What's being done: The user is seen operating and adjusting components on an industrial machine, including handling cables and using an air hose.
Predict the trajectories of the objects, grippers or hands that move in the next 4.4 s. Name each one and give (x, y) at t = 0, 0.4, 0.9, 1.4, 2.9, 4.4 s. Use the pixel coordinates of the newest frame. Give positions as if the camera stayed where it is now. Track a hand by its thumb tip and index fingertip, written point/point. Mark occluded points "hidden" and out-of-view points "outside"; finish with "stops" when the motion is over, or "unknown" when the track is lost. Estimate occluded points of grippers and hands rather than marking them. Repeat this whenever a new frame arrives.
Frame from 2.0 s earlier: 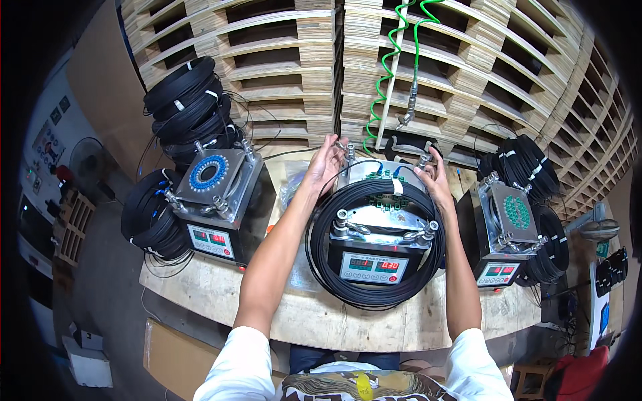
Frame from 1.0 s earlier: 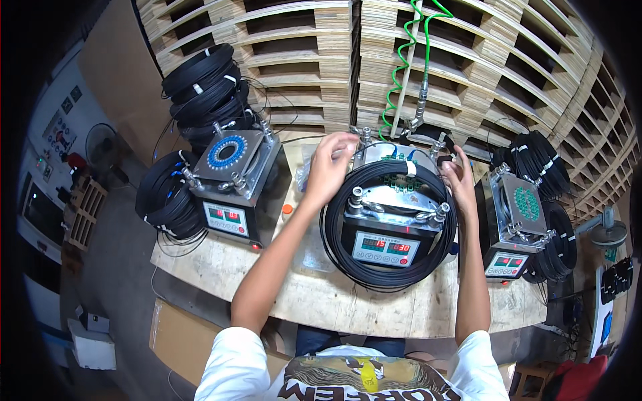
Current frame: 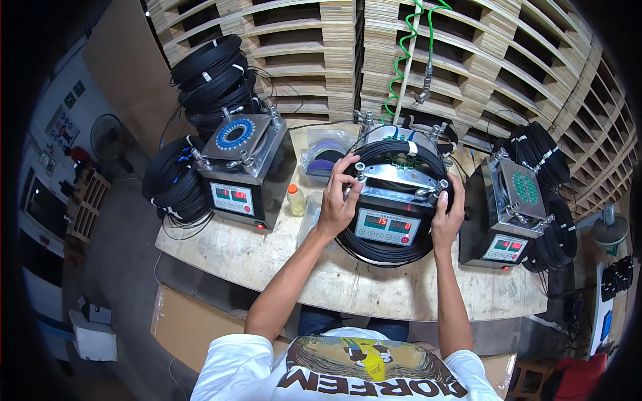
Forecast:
left hand: (364, 185)/(355, 184) (350, 178)/(340, 175) (350, 183)/(345, 172) (342, 183)/(340, 181) (341, 181)/(339, 177) (341, 192)/(316, 170)
right hand: (445, 193)/(450, 175) (442, 195)/(451, 174) (441, 194)/(451, 174) (416, 204)/(426, 189) (432, 214)/(454, 204) (432, 233)/(459, 219)

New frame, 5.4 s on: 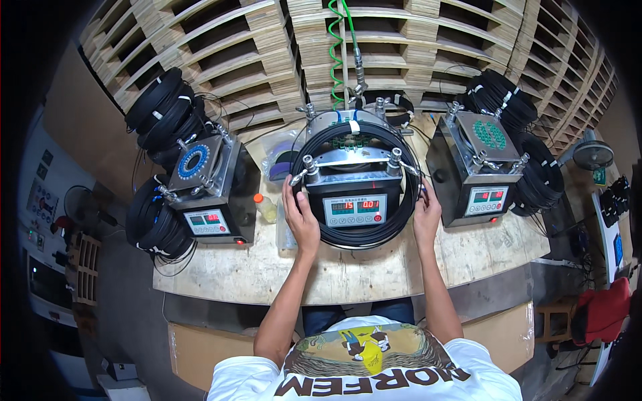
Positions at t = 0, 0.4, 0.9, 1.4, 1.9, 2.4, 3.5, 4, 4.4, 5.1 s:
left hand: (301, 193)/(292, 178) (296, 180)/(292, 176) (273, 135)/(273, 128) (307, 104)/(313, 111) (288, 110)/(287, 109) (296, 98)/(292, 112) (302, 100)/(303, 115) (309, 96)/(311, 110) (301, 105)/(294, 106) (305, 104)/(296, 112)
right hand: (422, 199)/(424, 178) (423, 175)/(424, 168) (426, 130)/(423, 137) (385, 97)/(381, 98) (397, 92)/(398, 95) (393, 89)/(393, 93) (395, 92)/(392, 98) (401, 93)/(397, 98) (395, 95)/(386, 108) (394, 96)/(387, 109)

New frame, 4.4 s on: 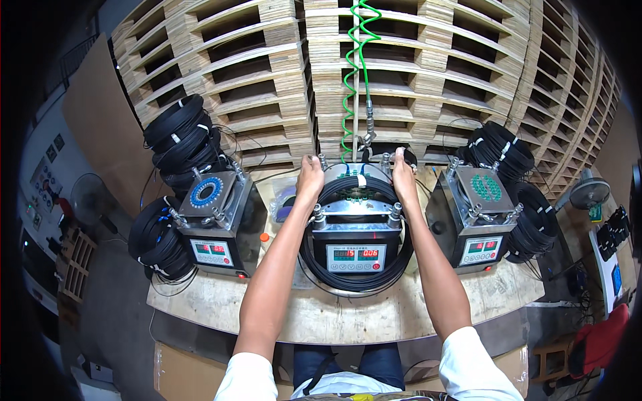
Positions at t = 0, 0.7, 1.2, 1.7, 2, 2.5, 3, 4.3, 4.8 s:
left hand: (316, 153)/(308, 153) (320, 152)/(310, 159) (319, 152)/(321, 159) (318, 151)/(317, 157) (321, 152)/(316, 156) (321, 152)/(320, 158) (319, 151)/(317, 160) (318, 151)/(322, 159) (320, 151)/(317, 157)

